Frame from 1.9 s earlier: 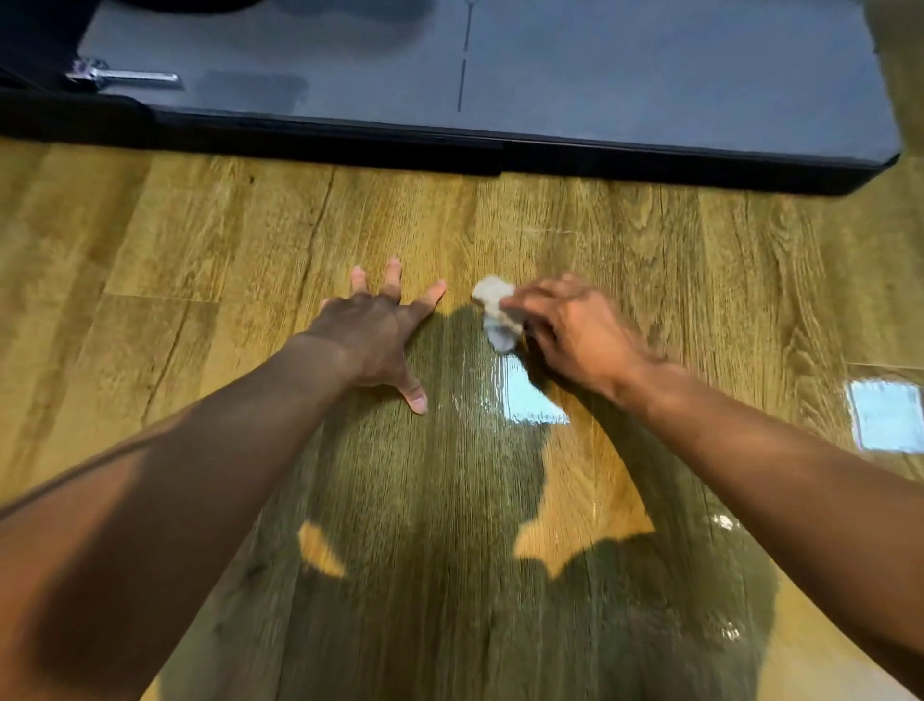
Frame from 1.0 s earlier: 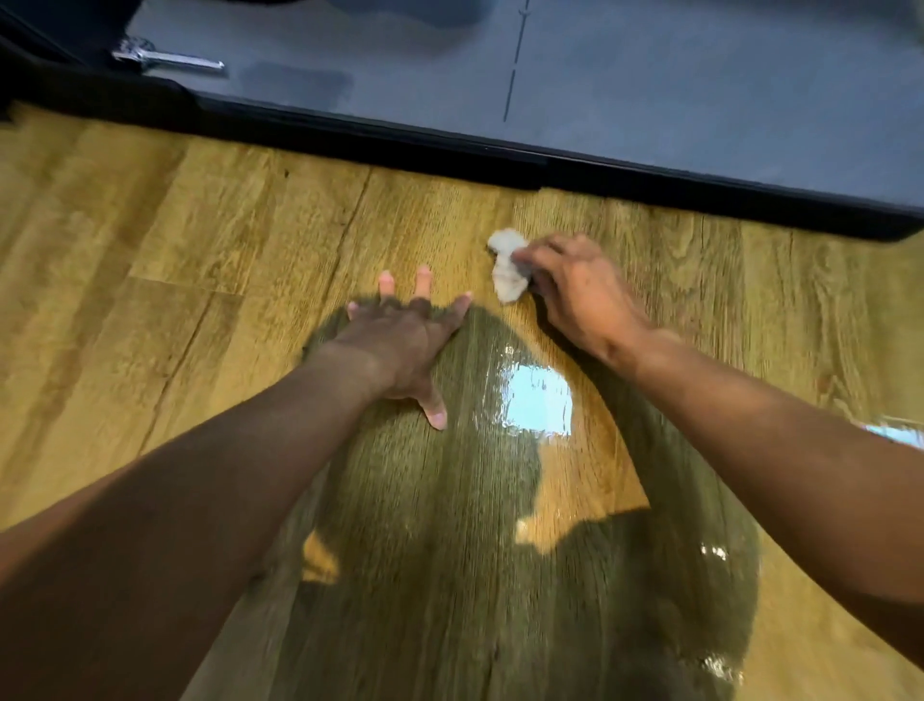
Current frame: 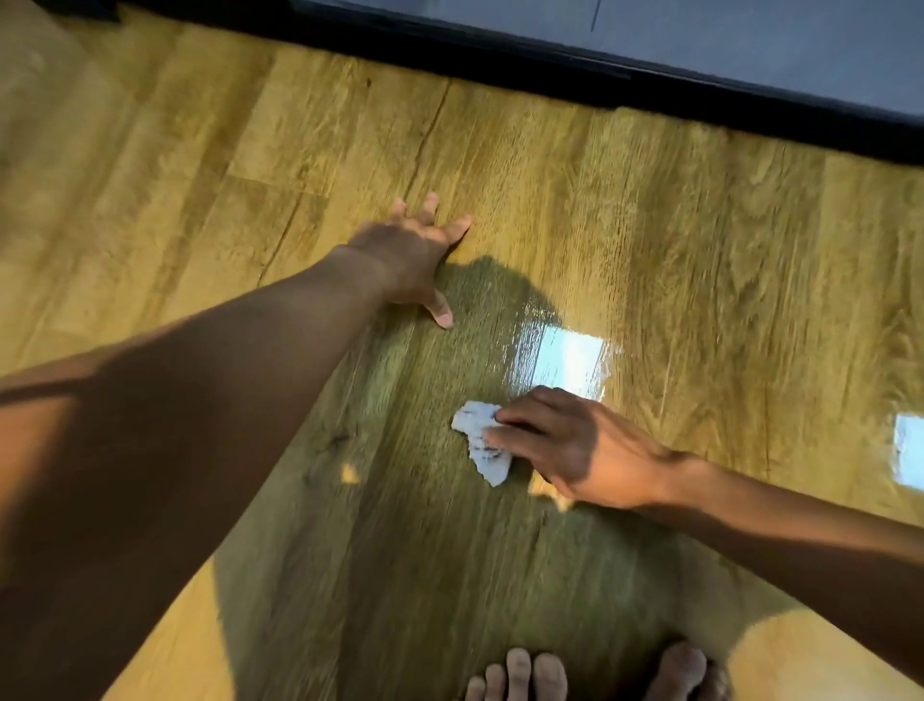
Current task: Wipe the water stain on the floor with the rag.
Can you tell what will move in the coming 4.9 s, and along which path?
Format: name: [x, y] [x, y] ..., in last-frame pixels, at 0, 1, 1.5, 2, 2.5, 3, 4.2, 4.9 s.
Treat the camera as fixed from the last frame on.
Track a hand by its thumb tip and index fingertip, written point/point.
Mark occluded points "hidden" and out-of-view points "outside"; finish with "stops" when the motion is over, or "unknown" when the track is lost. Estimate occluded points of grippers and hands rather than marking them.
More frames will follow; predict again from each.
small white rag: [485, 439] [442, 316] [459, 216] [498, 112] [493, 113] [431, 184] [367, 347] [322, 344]
left hand: [446, 328]/[468, 211] [389, 333]/[420, 216] [387, 330]/[418, 210] [381, 329]/[418, 213] [380, 328]/[414, 215] [391, 329]/[397, 212] [309, 332]/[343, 222] [264, 332]/[307, 216]
right hand: [518, 440]/[497, 426] [472, 316]/[452, 304] [486, 212]/[463, 199] [530, 107]/[511, 94] [525, 128]/[500, 99] [460, 208]/[439, 189] [395, 376]/[374, 353] [355, 364]/[324, 333]

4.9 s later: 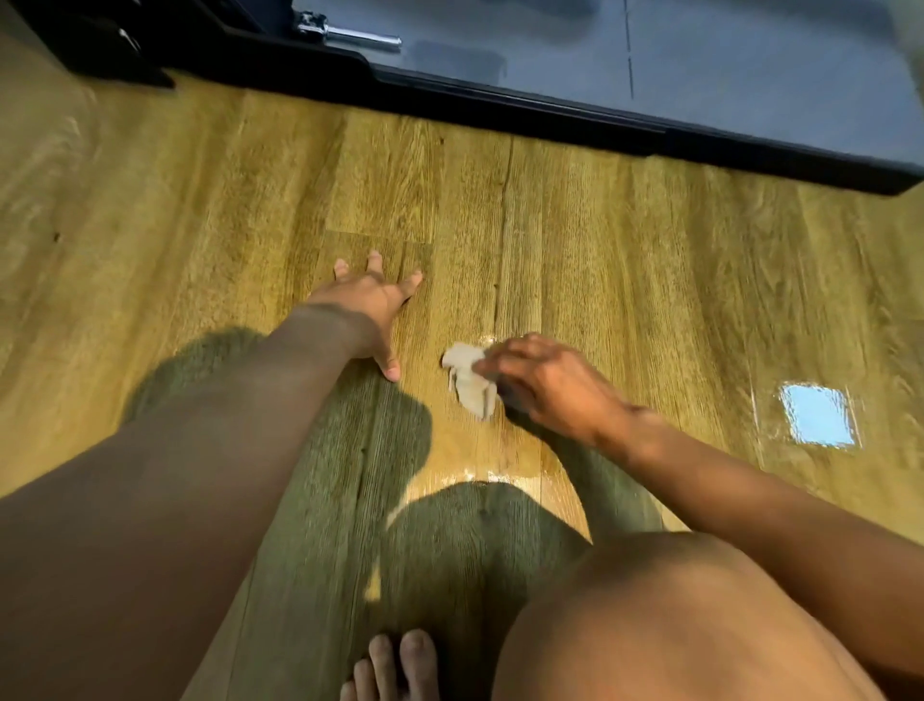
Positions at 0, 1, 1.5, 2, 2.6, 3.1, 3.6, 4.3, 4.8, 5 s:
small white rag: [471, 379] [457, 316] [452, 247] [455, 173] [430, 181] [402, 301] [396, 366] [371, 478] [321, 456] [331, 332]
left hand: [391, 378]/[416, 263] [395, 375]/[410, 253] [395, 377]/[408, 254] [394, 379]/[407, 256] [394, 377]/[402, 252] [333, 382]/[340, 260] [323, 384]/[336, 262] [271, 411]/[271, 284] stops
right hand: [504, 392]/[474, 367] [493, 322]/[462, 306] [481, 236]/[455, 226] [474, 179]/[457, 157] [455, 187]/[434, 166] [443, 297]/[406, 280] [438, 362]/[398, 353] [384, 498]/[361, 474] [364, 450]/[315, 454] [365, 336]/[330, 323]

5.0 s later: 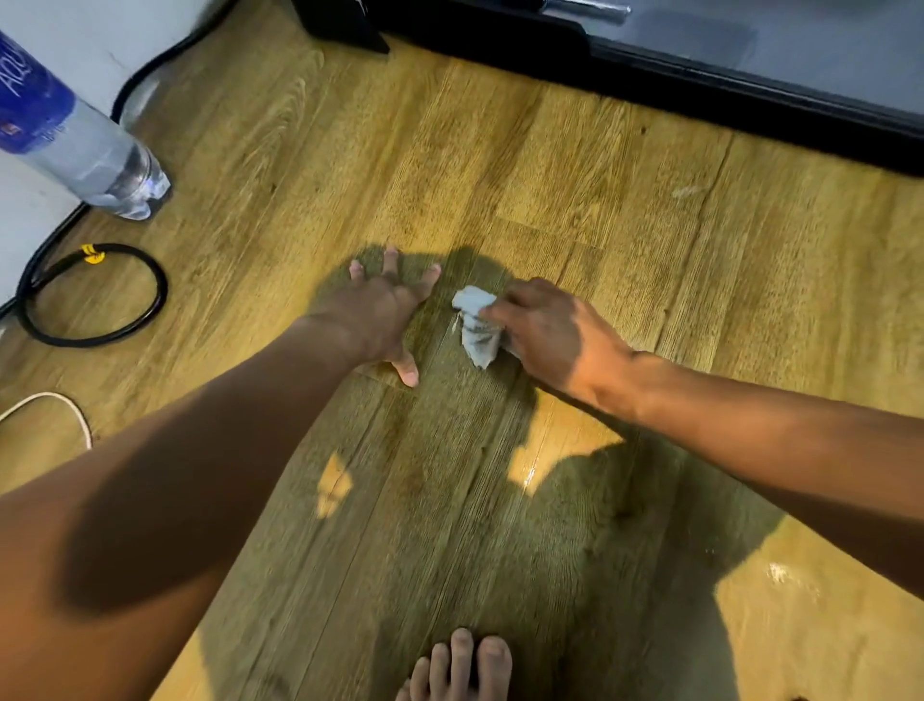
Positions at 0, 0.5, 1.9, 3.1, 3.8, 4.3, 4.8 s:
small white rag: [479, 325] [539, 212] [511, 152] [462, 299] [401, 396] [386, 384] [368, 360]
left hand: [410, 384]/[435, 262] [412, 381]/[436, 263] [416, 382]/[437, 268] [414, 382]/[436, 264] [355, 377]/[406, 264] [333, 376]/[363, 252] [313, 376]/[363, 255]
right hand: [512, 337]/[481, 316] [570, 235]/[541, 214] [553, 145]/[528, 127] [490, 311]/[470, 287] [436, 420]/[411, 390] [409, 419]/[384, 393] [398, 374]/[370, 352]

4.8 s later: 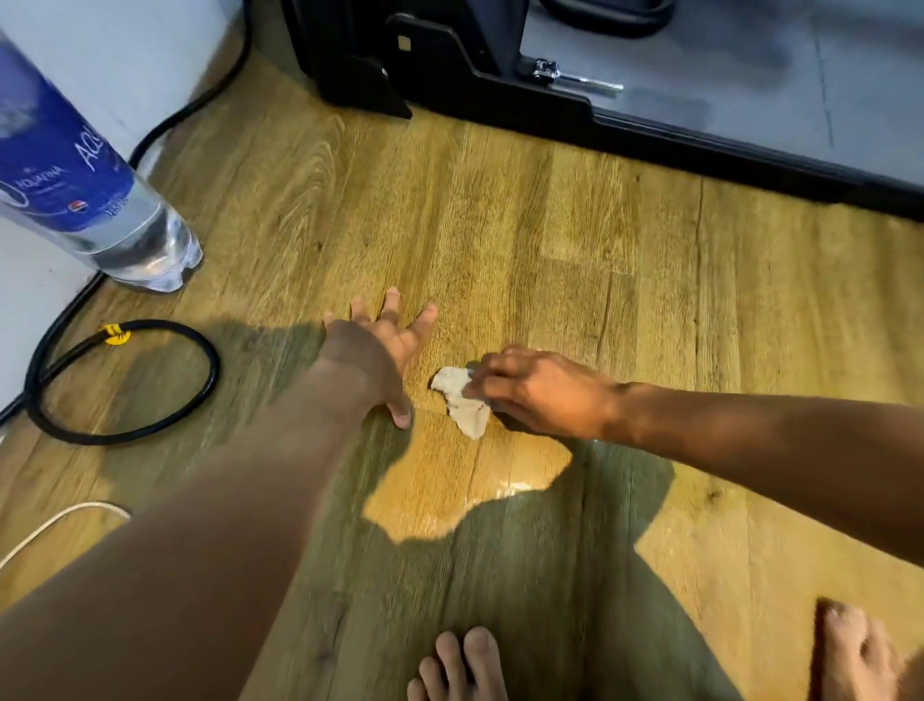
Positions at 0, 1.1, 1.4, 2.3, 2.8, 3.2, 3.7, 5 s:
small white rag: [465, 400] [506, 173] [514, 157] [458, 221] [452, 343] [433, 425] [416, 442] [426, 215]
left hand: [403, 426]/[433, 301] [409, 426]/[427, 290] [408, 424]/[429, 290] [403, 426]/[426, 293] [402, 425]/[419, 291] [404, 425]/[419, 290] [358, 413]/[358, 287] [350, 404]/[358, 282]
right hand: [498, 408]/[466, 392] [523, 174]/[507, 158] [531, 156]/[517, 140] [485, 233]/[457, 216] [486, 350]/[452, 339] [474, 442]/[436, 428] [453, 436]/[418, 416] [463, 214]/[433, 202]

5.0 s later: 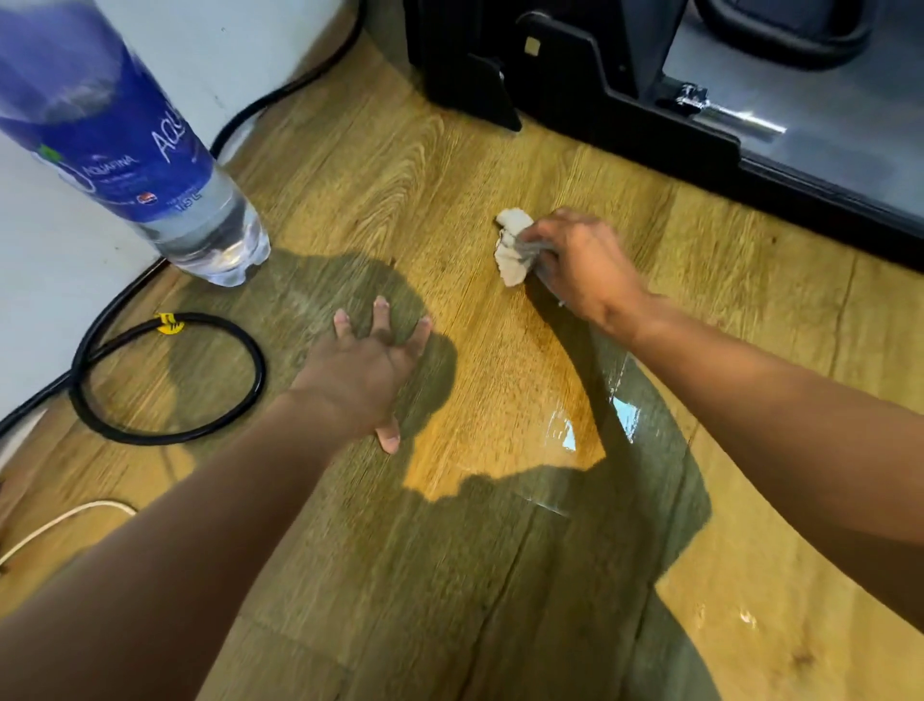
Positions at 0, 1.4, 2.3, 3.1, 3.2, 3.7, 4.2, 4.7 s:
small white rag: [515, 247] [461, 249] [416, 394] [375, 430] [341, 484] [321, 465] [410, 259] [453, 158]
left hand: [391, 444]/[426, 311] [386, 443]/[424, 310] [319, 452]/[358, 321] [312, 439]/[363, 315] [309, 430]/[363, 314] [307, 409]/[328, 290] [306, 413]/[329, 281] [314, 406]/[331, 277]
right hand: [558, 254]/[526, 234] [502, 255]/[471, 235] [456, 400]/[421, 377] [413, 460]/[379, 430] [386, 524]/[346, 490] [379, 462]/[341, 441] [443, 258]/[414, 242] [479, 158]/[459, 135]

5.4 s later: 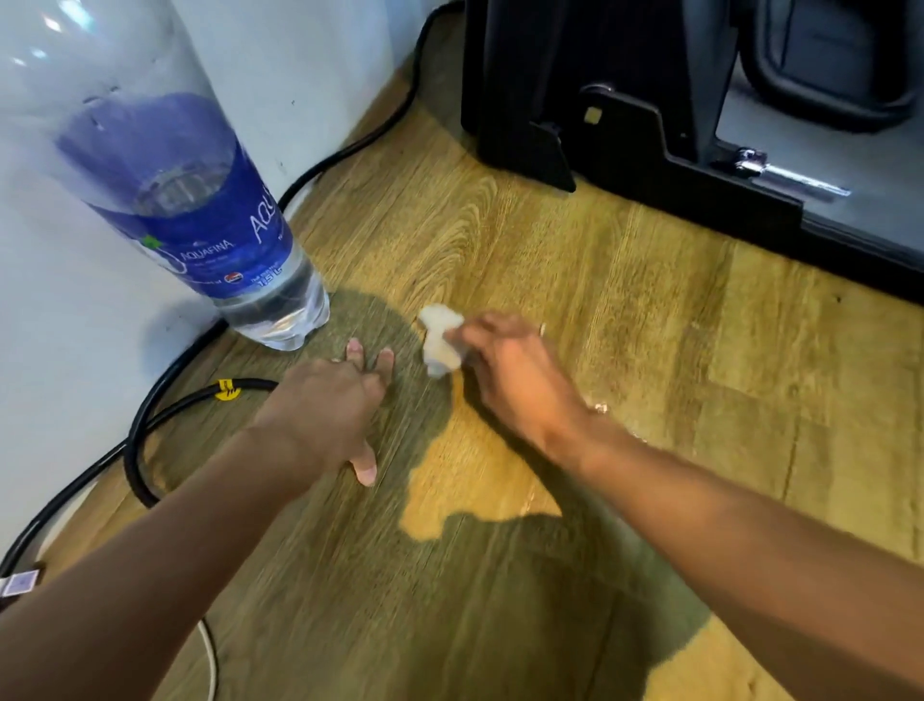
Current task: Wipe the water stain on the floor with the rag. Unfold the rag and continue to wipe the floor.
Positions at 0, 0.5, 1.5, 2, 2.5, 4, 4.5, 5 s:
small white rag: [442, 338] [430, 560] [713, 447] [690, 455] [638, 470] [805, 431] [690, 440] [727, 449]
left hand: [373, 479]/[390, 343] [356, 453]/[383, 344] [659, 418]/[642, 396] [631, 490]/[629, 466] [627, 413]/[623, 370] [858, 227]/[855, 227] [664, 378]/[665, 367] [694, 451]/[700, 445]
right hand: [479, 359]/[448, 336] [498, 553]/[442, 530] [754, 386]/[748, 383] [769, 512]/[746, 499] [683, 421]/[683, 416] outside [747, 398]/[727, 378] [753, 456]/[753, 439]

